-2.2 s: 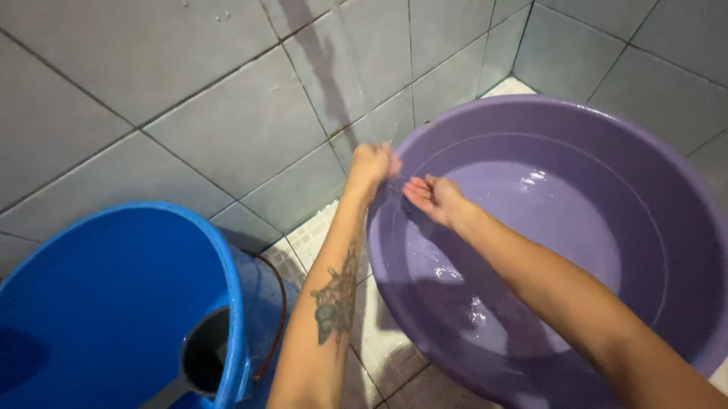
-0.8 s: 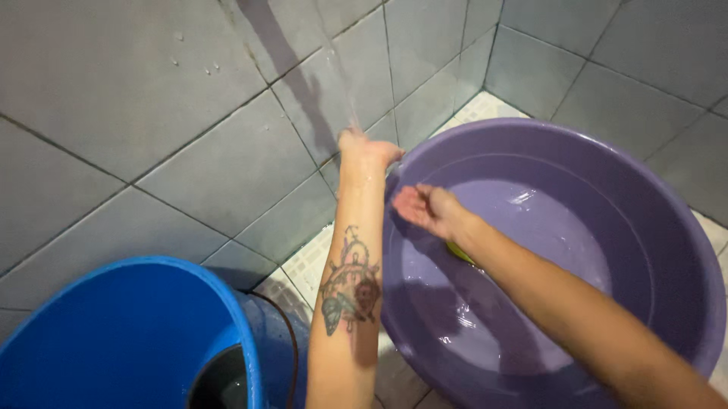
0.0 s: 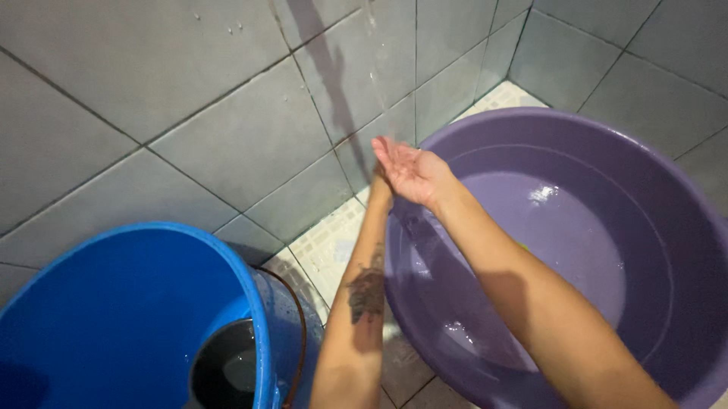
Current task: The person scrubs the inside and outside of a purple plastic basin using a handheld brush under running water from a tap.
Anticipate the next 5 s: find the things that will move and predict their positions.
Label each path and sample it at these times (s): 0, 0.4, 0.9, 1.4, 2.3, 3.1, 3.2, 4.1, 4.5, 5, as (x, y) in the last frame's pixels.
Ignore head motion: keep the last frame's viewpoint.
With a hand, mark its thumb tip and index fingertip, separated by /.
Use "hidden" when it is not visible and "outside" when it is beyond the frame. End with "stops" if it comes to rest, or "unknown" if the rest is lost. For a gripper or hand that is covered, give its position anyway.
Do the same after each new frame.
purple plastic basin: (552, 267) (552, 267) (552, 267) (571, 274) (584, 275) (591, 258) (563, 252) (563, 252) (563, 252) (563, 243)
left hand: (390, 149)/(403, 149) (394, 166)/(386, 163) (400, 128)/(411, 144) (389, 120)/(406, 131) (379, 127)/(393, 126) (372, 122)/(386, 121) (377, 119)/(406, 132) (405, 157)/(411, 151) (404, 167)/(407, 166) (392, 179)/(359, 170)
right hand: (400, 146)/(383, 139) (419, 128)/(403, 134) (377, 260)/(372, 239) (381, 331)/(373, 297) (387, 300)/(386, 264) (478, 402)/(435, 320) (484, 345)/(459, 318) (432, 187)/(424, 187) (499, 165)/(488, 168) (635, 231)/(628, 190)

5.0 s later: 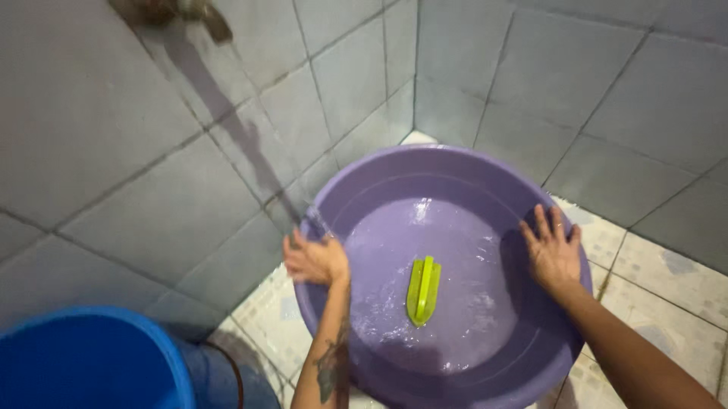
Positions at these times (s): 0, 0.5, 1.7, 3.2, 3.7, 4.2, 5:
purple plastic basin: (444, 278) (453, 283) (453, 283) (453, 283) (453, 283) (475, 267) (490, 241)
left hand: (327, 234)/(295, 230) (320, 191)/(340, 186) (340, 193)/(338, 185) (339, 194)/(335, 189) (319, 173)/(343, 170) (320, 174)/(342, 169) (340, 177)/(357, 174)
right hand: (536, 256)/(524, 222) (459, 259)/(466, 250) (359, 232)/(348, 235) (350, 229)/(345, 232) (357, 262)/(348, 266) (370, 369)/(353, 307) (388, 211)/(372, 207)

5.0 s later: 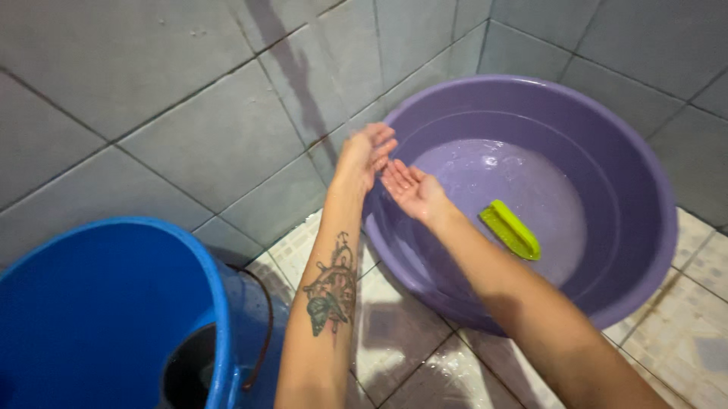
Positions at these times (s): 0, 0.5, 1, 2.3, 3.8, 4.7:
purple plastic basin: (518, 204) (512, 211) (524, 208) (503, 222) (513, 237) (524, 244)
left hand: (368, 127)/(386, 126) (368, 191)/(345, 166) (404, 244)/(397, 233) (362, 188)/(352, 172) (368, 195)/(365, 177) (366, 200)/(361, 186)
right hand: (413, 169)/(397, 164) (362, 260)/(375, 216) (420, 301)/(405, 253) (361, 232)/(359, 217) (386, 200)/(395, 202) (389, 269)/(386, 250)

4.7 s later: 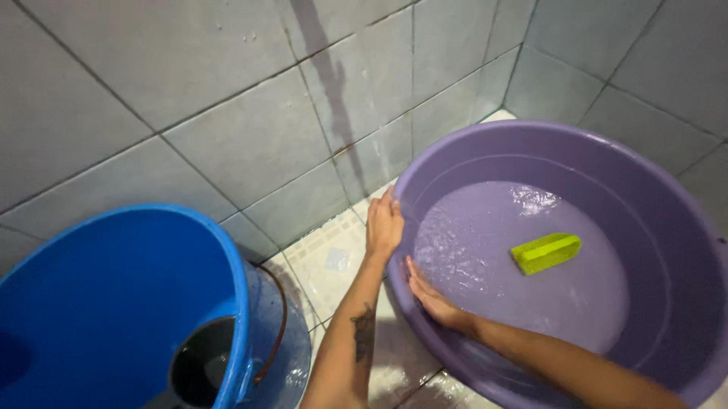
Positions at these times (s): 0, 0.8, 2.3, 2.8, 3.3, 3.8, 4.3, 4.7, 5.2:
purple plastic basin: (555, 270) (533, 258) (541, 258) (555, 276) (558, 276) (552, 278) (519, 257) (517, 257) (533, 267)
left hand: (394, 204)/(390, 188) (387, 200)/(380, 184) (394, 207)/(391, 171) (403, 217)/(401, 204) (404, 221)/(402, 211) (408, 215)/(409, 196) (373, 197)/(375, 201) (371, 201)/(372, 201) (373, 203)/(372, 206)
right hand: (409, 278)/(407, 256) (416, 198)/(406, 199) (398, 258)/(401, 243) (403, 267)/(404, 250) (403, 268)/(403, 251) (397, 267)/(398, 254) (406, 167)/(428, 170) (403, 212)/(415, 209) (400, 230)/(402, 224)

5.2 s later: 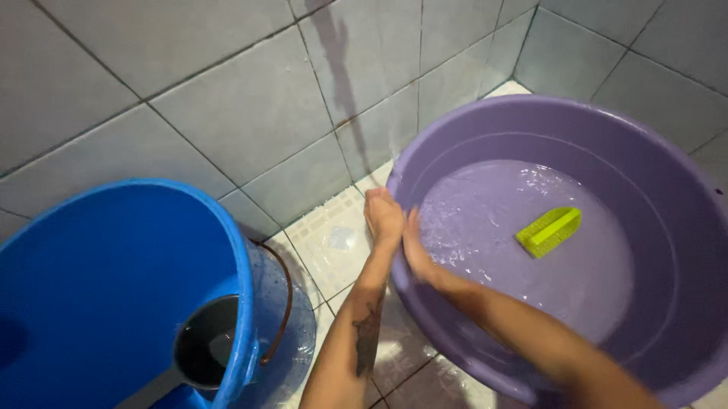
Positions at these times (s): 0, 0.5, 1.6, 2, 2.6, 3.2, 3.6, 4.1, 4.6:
purple plastic basin: (557, 252) (553, 258) (538, 253) (545, 254) (549, 259) (534, 265) (531, 257) (535, 256) (548, 250)
lime green scrub brush: (549, 232) (549, 232) (549, 232) (549, 232) (549, 232) (536, 264) (520, 194) (414, 221) (499, 334)
left hand: (383, 187)/(382, 190) (390, 199)/(385, 196) (391, 191)/(377, 199) (389, 175)/(374, 170) (404, 192)/(395, 157) (376, 190)/(367, 157) (411, 197)/(424, 184) (399, 206)/(407, 192) (392, 208)/(393, 167)
right hand: (412, 215)/(413, 209) (405, 182)/(432, 165) (466, 135)/(489, 147) (385, 221)/(403, 193) (493, 199)/(517, 181) (507, 230)/(534, 203) (514, 207)/(540, 183) (412, 236)/(431, 233) (519, 346)/(524, 328)

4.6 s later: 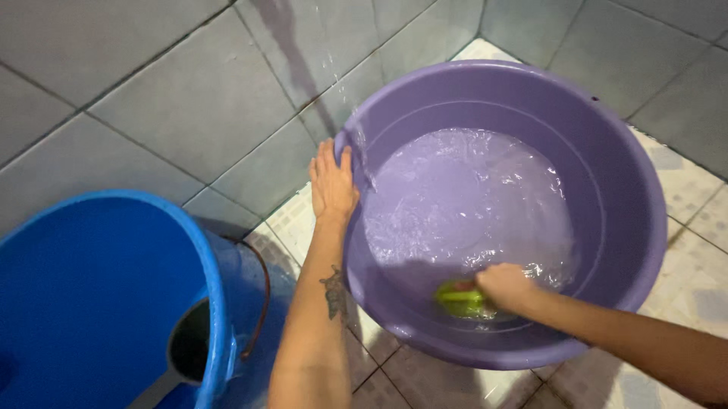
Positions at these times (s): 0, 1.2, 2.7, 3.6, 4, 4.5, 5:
lime green scrub brush: (464, 299) (485, 209) (393, 177) (389, 187) (478, 152) (479, 282) (393, 180)
left hand: (351, 189)/(346, 148) (361, 187)/(344, 150) (339, 162)/(331, 143) (342, 164)/(332, 143) (341, 161)/(330, 139) (349, 159)/(335, 134) (349, 162)/(336, 139)
right hand: (484, 307)/(488, 290) (485, 231)/(498, 206) (396, 194)/(411, 190) (395, 210)/(413, 205) (491, 173)/(505, 170) (495, 287)/(485, 279) (398, 205)/(415, 190)

